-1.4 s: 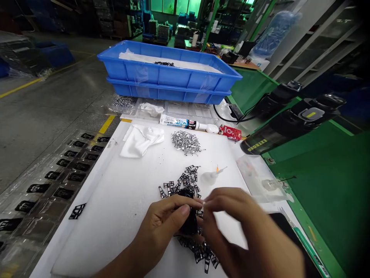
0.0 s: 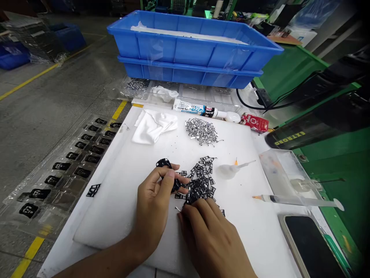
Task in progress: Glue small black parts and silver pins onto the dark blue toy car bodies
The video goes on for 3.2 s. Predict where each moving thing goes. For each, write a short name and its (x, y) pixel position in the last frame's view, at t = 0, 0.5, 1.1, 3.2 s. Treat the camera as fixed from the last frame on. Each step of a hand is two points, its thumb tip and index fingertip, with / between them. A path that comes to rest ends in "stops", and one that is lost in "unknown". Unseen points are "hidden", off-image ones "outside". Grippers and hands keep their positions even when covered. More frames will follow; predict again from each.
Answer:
dark blue toy car body: (169, 175) (189, 190) (205, 207) (190, 206)
white glue squeeze bottle: (226, 171) (226, 171) (226, 171) (282, 225)
small silver pin: (177, 209) (205, 199) (214, 190) (202, 203)
left hand: (175, 168)/(182, 180) (203, 191)/(206, 202) (205, 197)/(205, 196) (201, 200)/(199, 201)
right hand: (186, 212)/(183, 215) (214, 208)/(208, 203) (225, 194)/(223, 191) (263, 190)/(283, 239)

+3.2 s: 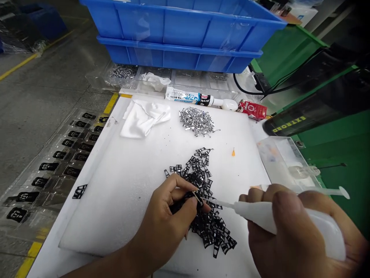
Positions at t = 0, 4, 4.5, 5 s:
white glue squeeze bottle: (289, 224) (220, 148) stops
thin metal pick tool: (328, 167) hidden (244, 184) (245, 191)

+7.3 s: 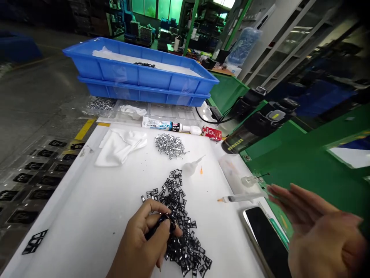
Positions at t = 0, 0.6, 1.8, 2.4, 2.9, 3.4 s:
dark blue toy car body: (161, 226) (177, 219) (180, 228) (180, 227) (181, 224) (173, 214)
clear syringe with orange tip: (243, 198) (287, 186) (224, 210) (228, 210) (234, 219) (228, 182)
left hand: (173, 214)/(168, 216) (170, 209)/(176, 192) (173, 215)/(180, 196) (171, 215)/(176, 195) (173, 217)/(177, 195) (168, 207)/(171, 186)
right hand: (302, 205)/(282, 185) (281, 179)/(264, 175) (247, 181)/(223, 211) (248, 181)/(228, 211) (260, 197)/(227, 221) (248, 167)/(230, 172)

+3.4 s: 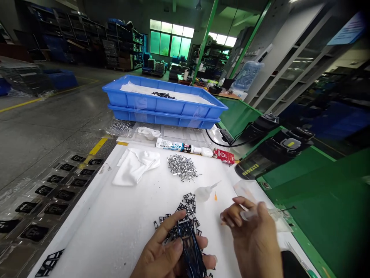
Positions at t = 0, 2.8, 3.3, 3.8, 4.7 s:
dark blue toy car body: (190, 247) (168, 233) (180, 236) (181, 237) (186, 246)
clear syringe with orange tip: (250, 215) (255, 221) stops
small silver pin: hidden (162, 208) (172, 211) (175, 216) hidden
small black window-frame part: hidden (195, 236) (190, 235) (184, 234) (190, 245)
left hand: (185, 238)/(186, 212) (166, 221)/(156, 200) (173, 226)/(168, 201) (176, 230)/(177, 205) (180, 253)/(178, 211)
right hand: (271, 200)/(250, 203) (205, 244)/(196, 243) unknown

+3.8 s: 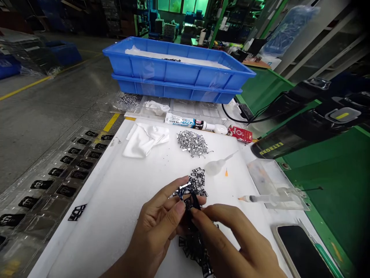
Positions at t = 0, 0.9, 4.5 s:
dark blue toy car body: (190, 205) (194, 214) hidden
small black window-frame part: (193, 204) (199, 213) hidden
left hand: (185, 199)/(186, 178) (188, 219)/(187, 183) unknown
right hand: (214, 231)/(194, 215) (209, 218)/(210, 207) (176, 160)/(179, 154)

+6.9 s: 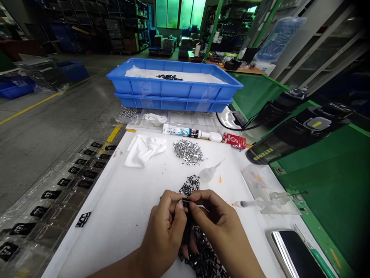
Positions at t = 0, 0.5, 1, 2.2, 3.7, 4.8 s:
dark blue toy car body: (186, 220) (182, 216) (181, 211) (181, 215) (180, 212) (162, 201)
white glue squeeze bottle: (207, 175) (207, 175) (225, 179) (227, 213) (243, 197) (206, 180)
small silver pin: (186, 201) (185, 200) (186, 206) (189, 209) (187, 206) (182, 204)
left hand: (185, 200)/(188, 204) (189, 197)/(188, 202) (188, 204)/(187, 207) (189, 208)/(192, 211) (187, 207)/(189, 210) (166, 188)/(166, 192)
right hand: (189, 200)/(190, 201) (201, 199)/(200, 198) (227, 176)/(222, 172) (218, 190)/(226, 224) (242, 181)/(244, 187) unknown

